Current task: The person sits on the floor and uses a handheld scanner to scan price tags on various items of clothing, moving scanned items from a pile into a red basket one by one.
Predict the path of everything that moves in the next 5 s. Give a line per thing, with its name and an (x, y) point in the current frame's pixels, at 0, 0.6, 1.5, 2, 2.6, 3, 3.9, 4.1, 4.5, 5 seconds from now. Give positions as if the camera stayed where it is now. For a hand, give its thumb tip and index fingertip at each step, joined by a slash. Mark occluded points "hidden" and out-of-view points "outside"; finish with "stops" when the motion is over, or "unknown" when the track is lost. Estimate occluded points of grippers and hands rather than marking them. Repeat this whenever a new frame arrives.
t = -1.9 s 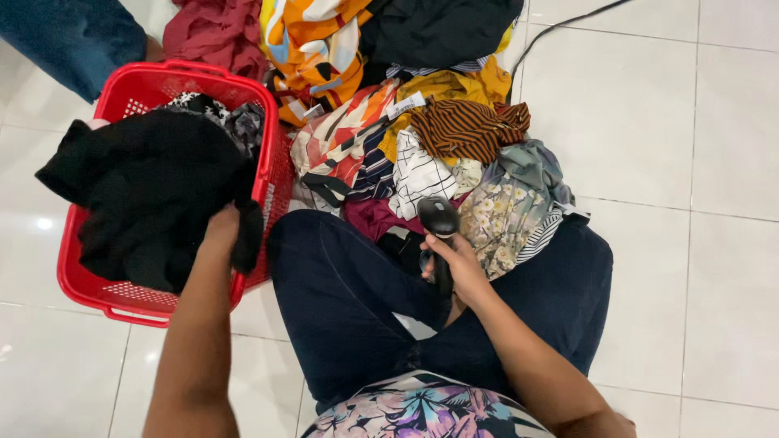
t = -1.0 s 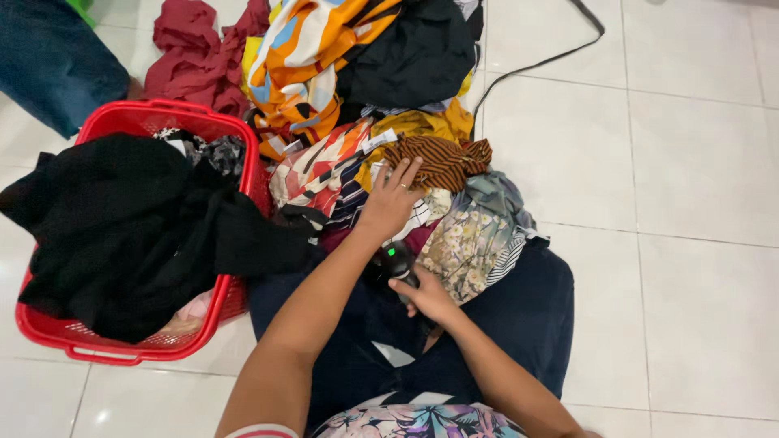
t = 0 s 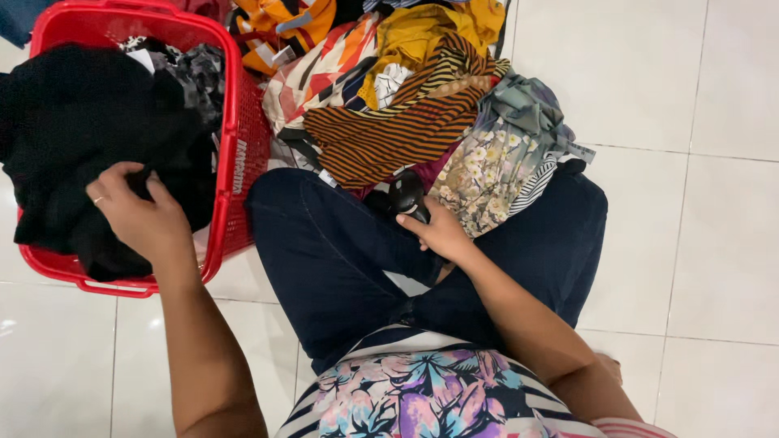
black handheld barcode scanner: (409, 197) (409, 199) (396, 222) (378, 252) (375, 257) (379, 238) (384, 234) (384, 229) stops
black knit sweater: (100, 152) (106, 177) stops
orange and black striped garment: (396, 124) (409, 118) (397, 136) (393, 135) (390, 136) (397, 134) (214, 196) (171, 211) (221, 188) (206, 166)
left hand: (164, 186)/(152, 174) (372, 193)/(358, 156) (285, 204)/(284, 210) (280, 211)/(279, 216) (280, 211)/(280, 216) (336, 192)/(293, 150) unknown
right hand: (400, 223)/(408, 214) (399, 228)/(414, 220) (399, 262)/(391, 245) (384, 287)/(383, 274) (383, 294)/(383, 277) (382, 271)/(386, 241) (393, 271)/(395, 236) stops

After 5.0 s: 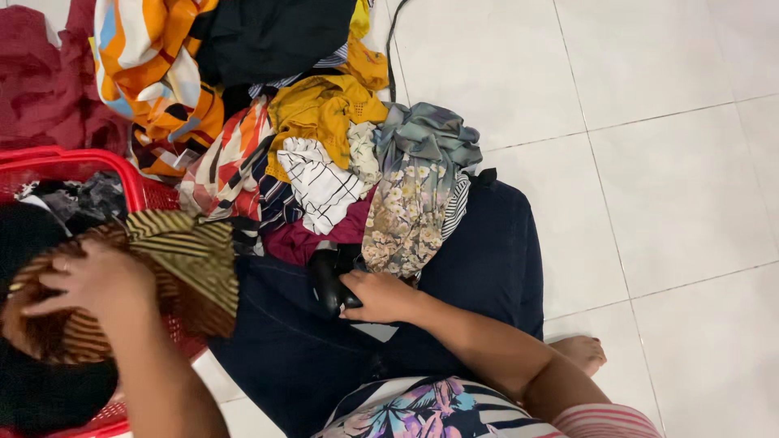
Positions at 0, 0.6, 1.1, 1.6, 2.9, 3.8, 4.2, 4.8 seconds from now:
black handheld barcode scanner: (327, 282) (329, 290) (332, 290) (333, 289) (333, 294) (316, 312) (335, 336) (341, 326)
orange and black striped garment: (122, 286) (98, 290) stops
gray-green floral blouse: (416, 189) (345, 198) (347, 181) (288, 196) (289, 216) stops
left hand: (123, 259)/(101, 251) (257, 230)/(256, 220) (323, 196)/(302, 164) (139, 253)/(144, 258) (221, 275)/(197, 269) (199, 256)/(197, 253) (227, 269)/(229, 268) (252, 280)/(248, 275)
right hand: (343, 322)/(341, 290) (345, 316)/(349, 292) (345, 316)/(348, 285) (345, 317)/(348, 286) (349, 321)/(349, 283) (330, 345)/(324, 307) (347, 385)/(344, 360) (348, 376)/(349, 360)

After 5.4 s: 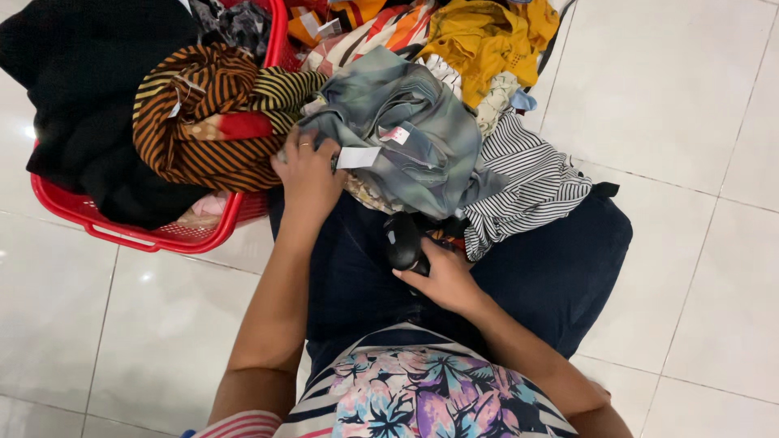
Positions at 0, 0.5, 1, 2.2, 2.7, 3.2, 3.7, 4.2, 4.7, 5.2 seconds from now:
black handheld barcode scanner: (404, 243) (393, 245) (388, 252) (390, 258) (392, 255) (392, 254) (389, 253) (392, 252) (389, 255) (394, 260)
gray-green floral blouse: (396, 134) (220, 122) hidden (156, 137) (150, 135) (128, 140) (167, 124) (153, 126) stops
maroon garment: hidden (405, 152) (405, 152) (405, 152) (405, 152) (405, 152) (405, 152) (407, 151) (399, 155) (401, 179)
left hand: (342, 178)/(336, 159) (46, 124)/(55, 76) unknown

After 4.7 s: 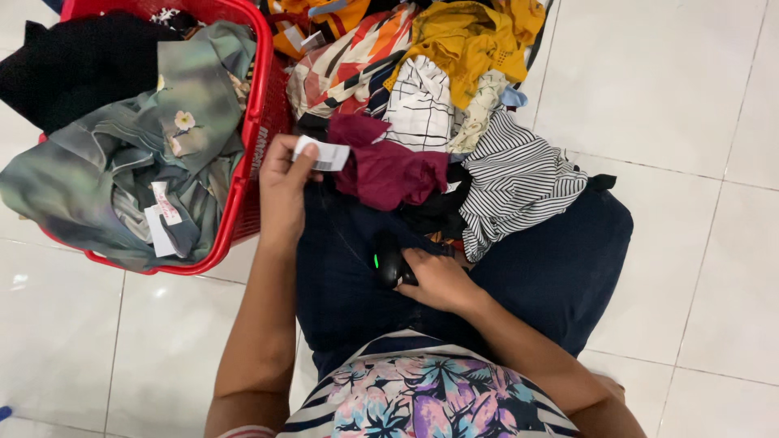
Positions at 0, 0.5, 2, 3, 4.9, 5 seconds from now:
black handheld barcode scanner: (388, 260) (393, 265) (437, 318) (436, 308) (474, 192) (474, 193)
maroon garment: (383, 164) (352, 207) (378, 215) (376, 213) hidden (132, 243)
left hand: (316, 152)/(314, 156) (250, 206)/(232, 192) (378, 175)/(412, 197) (378, 185)/(409, 201) unknown
right hand: (401, 294)/(403, 261) (400, 292)/(409, 268) (451, 360)/(456, 326) (448, 347)/(456, 322) (460, 205)/(461, 213) (461, 207)/(462, 211)

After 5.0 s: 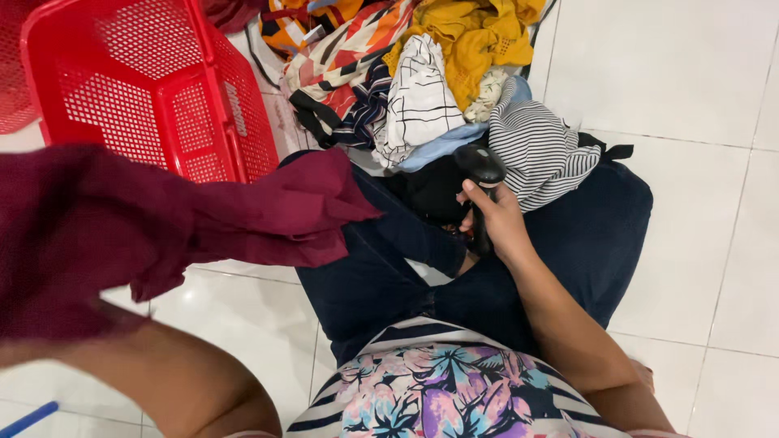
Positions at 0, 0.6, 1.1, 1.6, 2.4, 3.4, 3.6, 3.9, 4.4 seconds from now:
black handheld barcode scanner: (481, 173) (482, 174) (482, 176) (481, 176) (561, 172) (541, 166) (530, 168) (524, 165) (434, 226)
maroon garment: (146, 231) (234, 197) (208, 170) (198, 165) stops
black and white striped shirt: (540, 151) (540, 151) (540, 151) (540, 151) (540, 151) (258, 180) (316, 175) (304, 165) (296, 164)
red plastic basket: (148, 103) (148, 103) (148, 103) (154, 127) (187, 147) stops
left hand: outside (277, 240)/(210, 169) (152, 194)/(141, 175) (264, 163)/(229, 129) (453, 226)/(447, 175) (82, 234)/(87, 220) (200, 210)/(163, 195) (394, 198)/(402, 165) (345, 172)/(329, 137)
right hand: (467, 187)/(469, 193) (470, 190)/(470, 191) (470, 192)/(471, 193) (467, 190)/(470, 194) (525, 196)/(529, 182) (518, 191)/(502, 194) (508, 193)/(496, 196) (502, 192)/(504, 189) (441, 262)/(434, 259)

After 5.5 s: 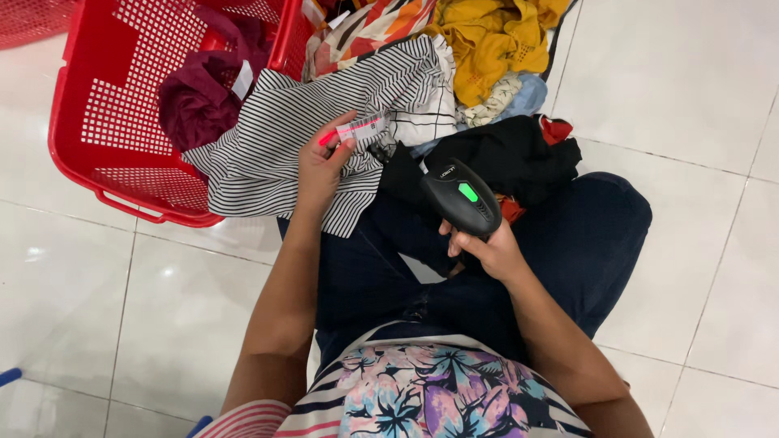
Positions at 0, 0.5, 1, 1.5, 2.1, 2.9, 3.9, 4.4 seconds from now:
black handheld barcode scanner: (461, 198) (480, 176) (475, 180) (484, 175) (535, 166) (471, 182) (448, 198) (430, 225)
black and white striped shirt: (304, 140) (296, 144) (145, 130) (197, 114) (213, 118) stops
plain black top: (493, 161) (493, 161) (493, 161) (493, 161) (417, 140) (347, 136) stops
left hand: (359, 148)/(352, 117) (312, 145)/(304, 127) (33, 147)/outside (253, 107)/(221, 83) (297, 125)/(283, 121) (361, 187)/(358, 175) (353, 178)/(349, 174) (352, 175)/(345, 173)
right hand: (456, 242)/(450, 240) (467, 215)/(466, 208) (458, 207)/(465, 204) (466, 201)/(473, 200) (510, 188)/(511, 189) (456, 219)/(464, 210) (438, 233)/(447, 207) (432, 266)/(428, 241)

